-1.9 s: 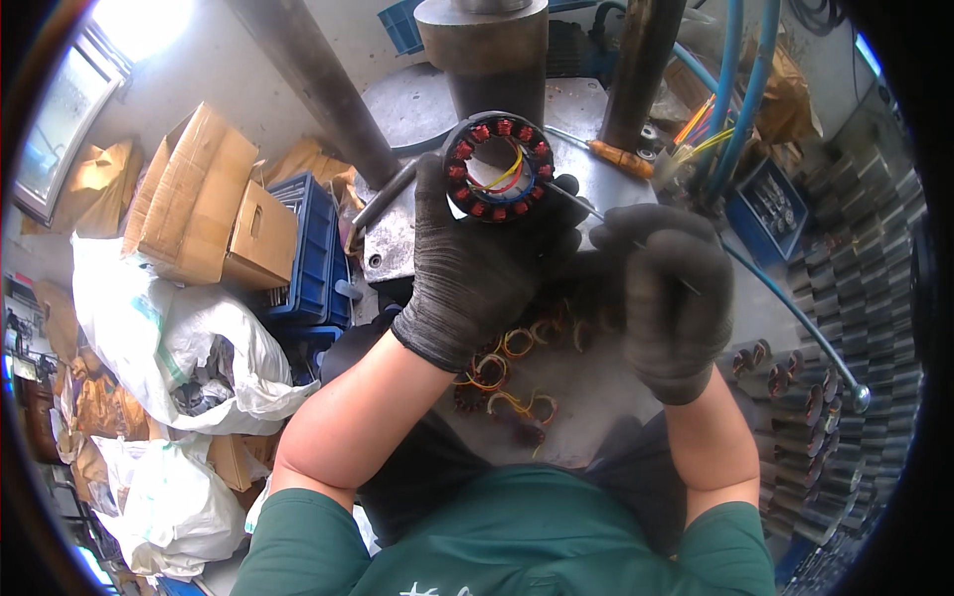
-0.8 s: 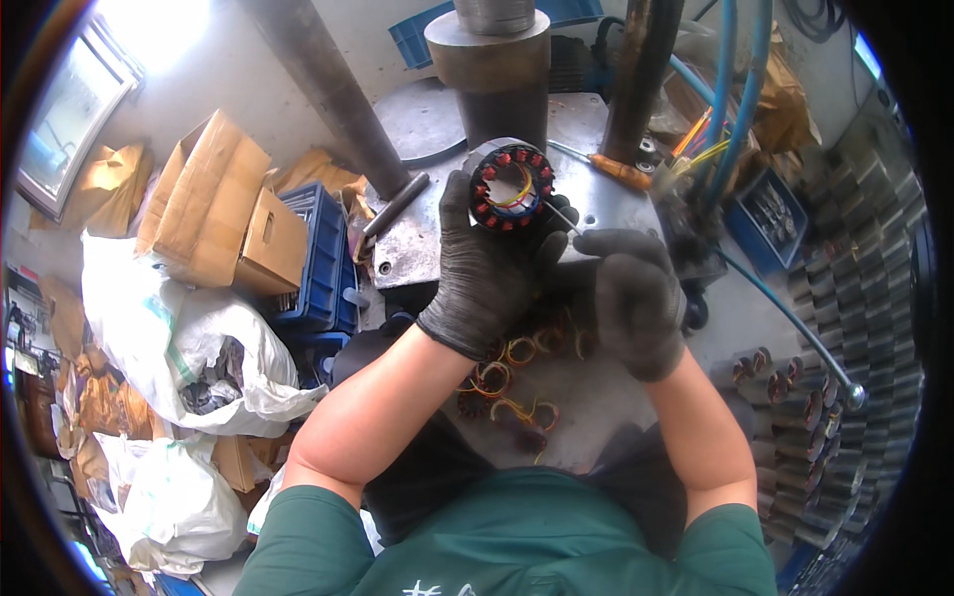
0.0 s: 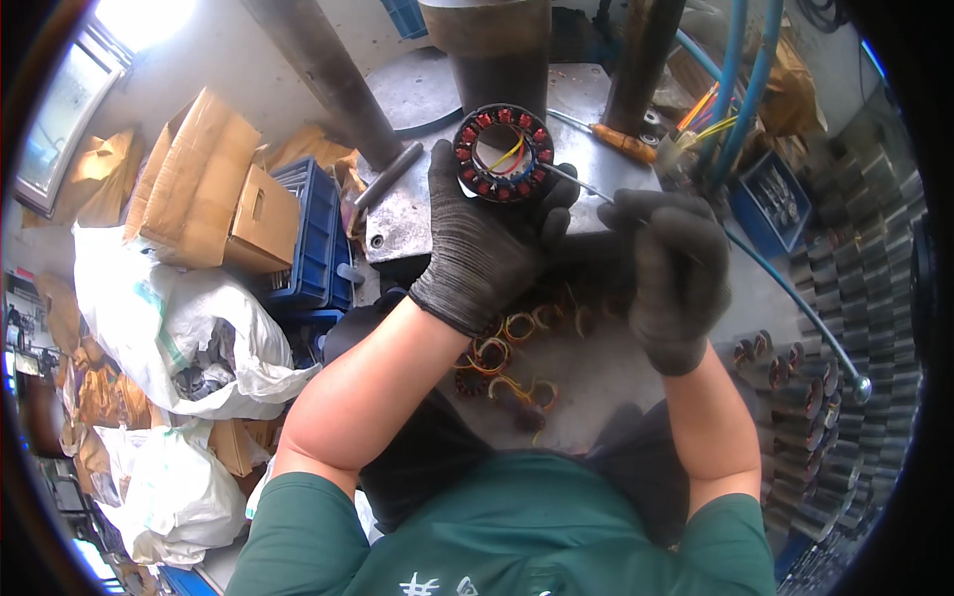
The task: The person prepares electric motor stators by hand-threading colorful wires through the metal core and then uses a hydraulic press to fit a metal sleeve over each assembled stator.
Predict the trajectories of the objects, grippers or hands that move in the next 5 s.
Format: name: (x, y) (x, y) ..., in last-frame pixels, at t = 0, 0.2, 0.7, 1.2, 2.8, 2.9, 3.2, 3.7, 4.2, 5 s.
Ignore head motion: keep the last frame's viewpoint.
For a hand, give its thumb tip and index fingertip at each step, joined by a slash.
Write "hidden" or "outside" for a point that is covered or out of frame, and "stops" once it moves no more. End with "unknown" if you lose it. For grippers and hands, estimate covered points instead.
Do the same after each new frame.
stator with red windings and colored wires: (502, 152) (506, 154) (526, 157) (519, 153) (521, 155) (521, 154) (529, 155) (567, 170) (581, 202) (577, 200)
thin metal rod: (584, 186) (585, 187) (574, 193) (585, 191) (607, 204) (605, 202) (613, 204) (713, 257) (617, 209) (597, 199)
left hand: (431, 142)/(534, 146) (431, 142)/(541, 152) (452, 138)/(550, 153) (442, 138)/(551, 150) (451, 140)/(551, 153) (449, 142)/(548, 155) (453, 140)/(564, 143) (590, 204)/(553, 139) (618, 269)/(555, 153) (608, 233)/(569, 175)
right hand: (644, 231)/(654, 218) (636, 229)/(646, 216) (607, 236)/(610, 224) (633, 240)/(637, 226) (662, 255)/(670, 240) (660, 255)/(670, 240) (663, 256)/(673, 238) (781, 385)/(838, 337) (690, 281)/(701, 255) (644, 252)/(654, 234)

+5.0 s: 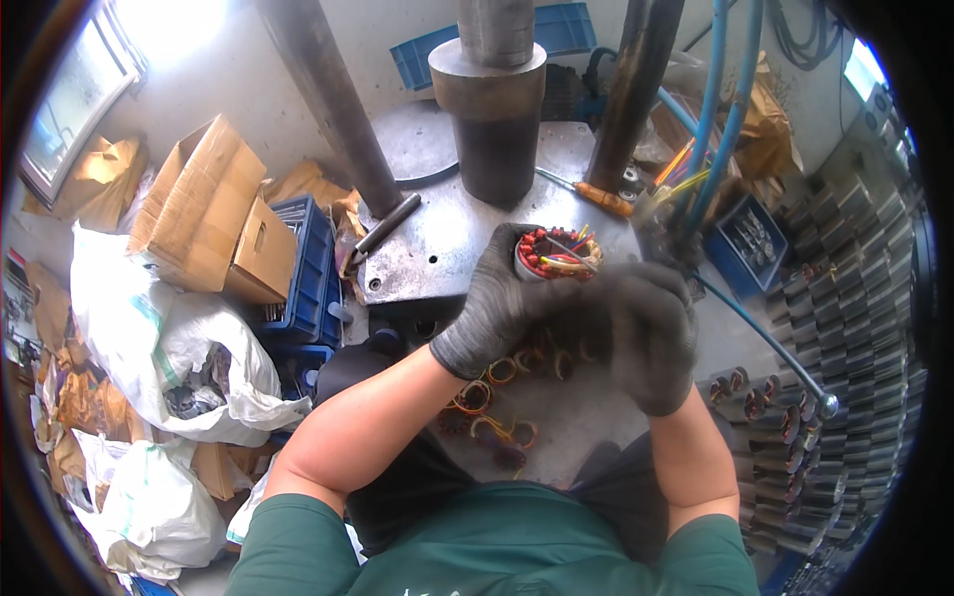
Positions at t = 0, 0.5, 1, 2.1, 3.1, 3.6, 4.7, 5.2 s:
stator with red windings and colored wires: (558, 255) (551, 262) (558, 261) outside outside outside outside outside
thin metal rod: (575, 255) (577, 256) (607, 255) (578, 221) (605, 234) stops
left hand: (584, 284)/(551, 232) (584, 275)/(541, 246) (587, 313)/(533, 220) outside (486, 5)/outside (495, 18)/outside (407, 495)/(388, 469) (376, 464)/(356, 448)
right hand: (613, 299)/(621, 284) (585, 309)/(585, 298) (666, 287)/(678, 265) (541, 286)/(544, 256) (569, 282)/(567, 256) (569, 323)/(574, 307) (825, 364)/(838, 349) unknown

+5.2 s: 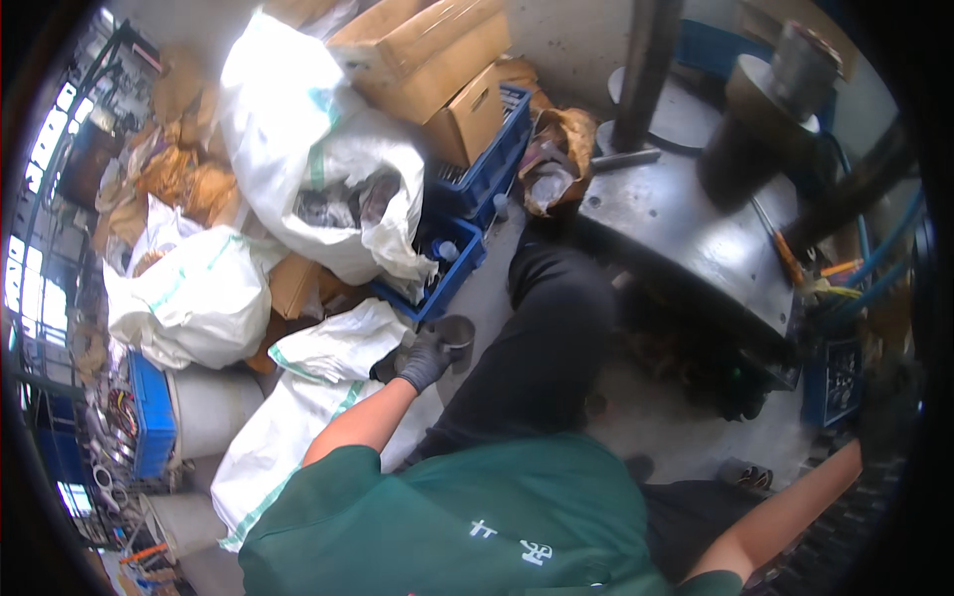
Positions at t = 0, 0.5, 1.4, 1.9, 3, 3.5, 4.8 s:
shiny metal sleeve: (446, 340) (513, 79) outside outside outside (809, 18) (821, 21)
blue press lever with metal knob: hidden hidden (878, 401) (876, 402) (858, 430) (830, 446) (809, 450)
left hand: (460, 357)/(450, 333) (461, 72)/(514, 58) outside unknown

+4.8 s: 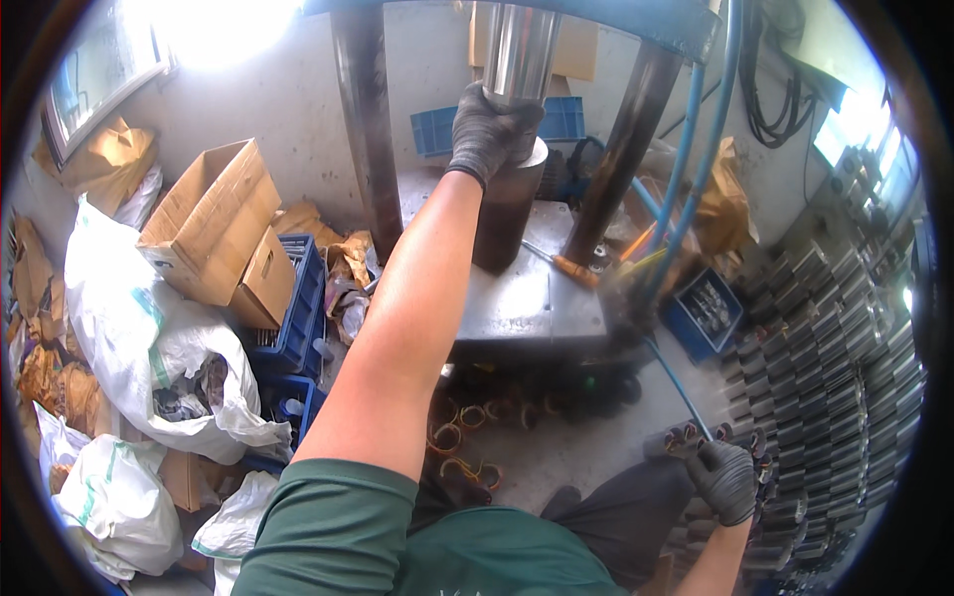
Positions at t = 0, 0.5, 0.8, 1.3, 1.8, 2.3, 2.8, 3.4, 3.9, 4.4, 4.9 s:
shiny metal sleeve: (520, 54) (520, 60) (516, 61) (508, 65) (506, 74) (504, 84) (505, 96) (501, 105) stops
blue press lever with metal knob: (683, 392) (713, 329) (696, 360) (678, 394) (678, 395) (680, 395) (680, 393) (683, 388) (686, 384) (684, 382) (704, 353)
left hand: (544, 111)/(510, 92) (535, 106)/(514, 80) (532, 86)/(507, 71) (535, 119)/(490, 78) (532, 108)/(490, 83) (522, 106)/(489, 88) (524, 108)/(491, 91) (526, 113)/(496, 99) (529, 120)/(499, 105) (530, 121)/(502, 105) (534, 118)/(484, 87)
right hand: (691, 455)/(700, 462) (773, 271)/(774, 264) (739, 357)/(740, 338) (681, 468)/(691, 471) (685, 461)/(693, 464) (685, 456)/(693, 462) (686, 458)/(695, 461) (699, 461)/(693, 451) (712, 448)/(702, 438) (708, 449)/(704, 440) (756, 338)/(757, 331)

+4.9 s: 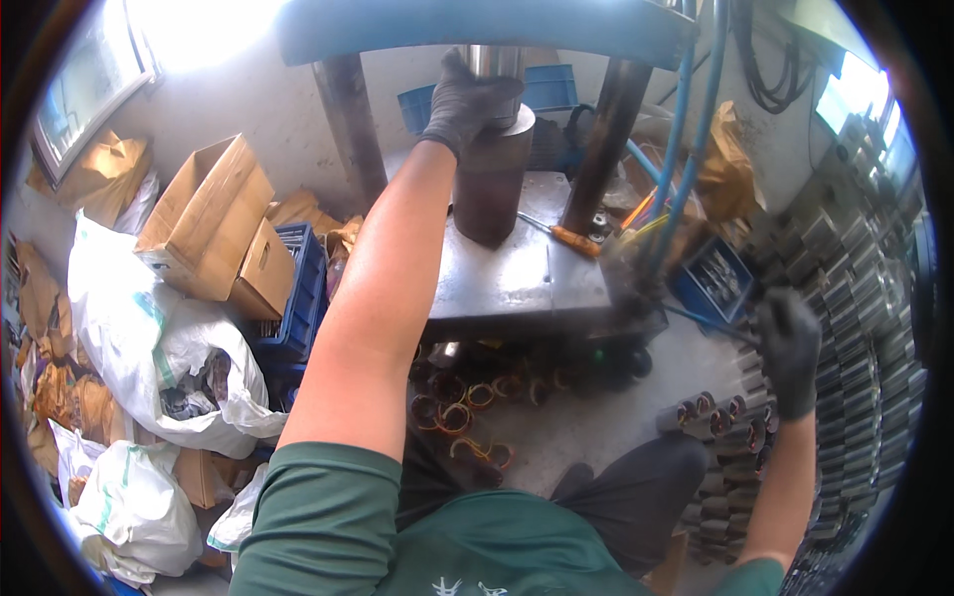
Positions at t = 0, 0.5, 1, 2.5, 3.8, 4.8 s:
dull gray metal support tube: hidden hidden hidden (587, 211) (500, 102) (500, 102)
shiny metal sleeve: (490, 80) (501, 88) (477, 262) (472, 255) (589, 449) (760, 511)
blue press lever with metal knob: (714, 323) (723, 264) (721, 350) stops
left hand: (522, 86)/(471, 59) (527, 104)/(484, 82) (476, 242)/(480, 249) (453, 219)/(440, 215) (580, 450)/(608, 440) (535, 393)/(563, 387)
right hand: (768, 307)/(769, 300) (770, 202)/(783, 176) (644, 378)/(654, 332) (604, 256)/(596, 217) (573, 467)/(578, 417) (776, 493)/(773, 490)

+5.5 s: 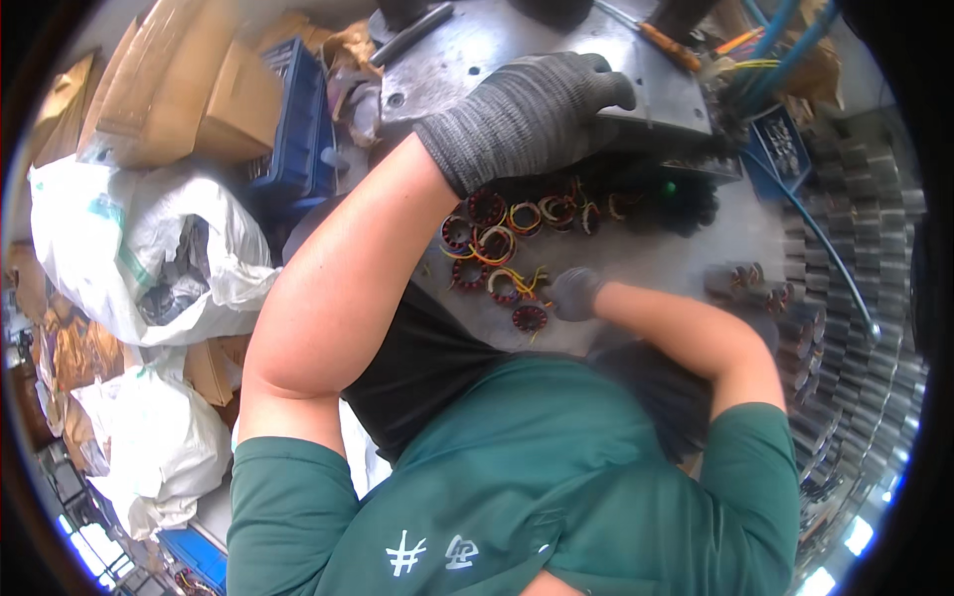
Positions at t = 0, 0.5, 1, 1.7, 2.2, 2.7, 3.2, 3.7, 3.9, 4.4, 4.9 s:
stator with red windings and colored wires: (507, 286) (507, 286) (507, 286) (541, 288) (607, 200) (655, 190) (497, 43) (500, 35) stops
stator with red windings and colored wires: (529, 316) (541, 314) (551, 305) (588, 279) (649, 236) (679, 204) (687, 168) (684, 157) (679, 138) (677, 116) (675, 114)
left hand: (609, 129)/(624, 99) (613, 171)/(638, 145) (619, 185)/(639, 160) (620, 169)/(628, 148) (578, 214)/(610, 166) (662, 269)/(687, 155) (526, 49)/(505, 25) (626, 137)/(641, 98) (642, 161)/(646, 95) (642, 108)/(633, 97) (643, 109)/(639, 93)
right hand: (557, 319)/(558, 299) (536, 317)/(533, 274) (551, 304)/(545, 267) (588, 290)/(580, 290) (642, 231)/(622, 219) (683, 199)/(654, 179) (690, 172)/(669, 157) (668, 160)/(665, 134) (668, 159)/(666, 122) (720, 160)/(683, 112) (713, 155)/(677, 141)

